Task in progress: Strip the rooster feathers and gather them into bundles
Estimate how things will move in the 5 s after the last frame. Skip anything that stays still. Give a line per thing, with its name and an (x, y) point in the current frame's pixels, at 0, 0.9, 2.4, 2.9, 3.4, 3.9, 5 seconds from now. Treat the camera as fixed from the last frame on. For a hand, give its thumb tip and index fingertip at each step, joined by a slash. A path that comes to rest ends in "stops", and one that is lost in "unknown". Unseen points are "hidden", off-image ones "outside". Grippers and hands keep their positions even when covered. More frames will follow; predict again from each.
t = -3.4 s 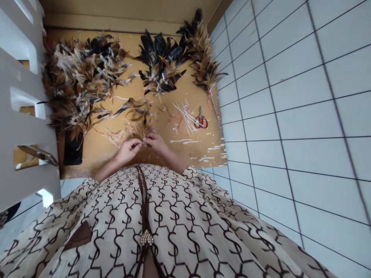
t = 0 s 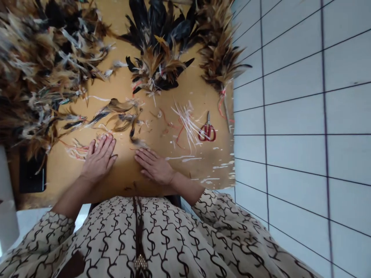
left hand: (115, 156)/(116, 138) (114, 157)/(115, 140) (104, 158)/(97, 140) (112, 151)/(107, 133) (98, 147)/(100, 132) (97, 147)/(100, 135) (92, 138)/(95, 133)
right hand: (141, 171)/(133, 158) (142, 168)/(134, 156) (131, 160)/(126, 151) (127, 162)/(122, 153) (120, 159)/(113, 148) (116, 142)/(116, 144) (122, 137)/(119, 140)

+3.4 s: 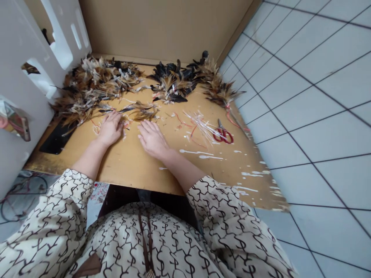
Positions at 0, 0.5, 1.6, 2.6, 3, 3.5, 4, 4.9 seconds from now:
pile of red and white string scraps: (103, 127) (104, 127) (109, 126) (103, 128) (97, 131) (95, 139) (80, 147) (47, 165)
left hand: (121, 124)/(125, 115) (120, 124)/(124, 118) (118, 119)/(120, 119) (139, 123)/(135, 112) (124, 139)/(116, 124) (141, 144)/(134, 125) unknown
right hand: (138, 135)/(133, 127) (137, 122)/(136, 126) (142, 122)/(139, 124) (144, 121)/(141, 123) (144, 122)/(140, 124) (143, 123)/(140, 125) (142, 124)/(138, 127) (140, 126)/(137, 129)

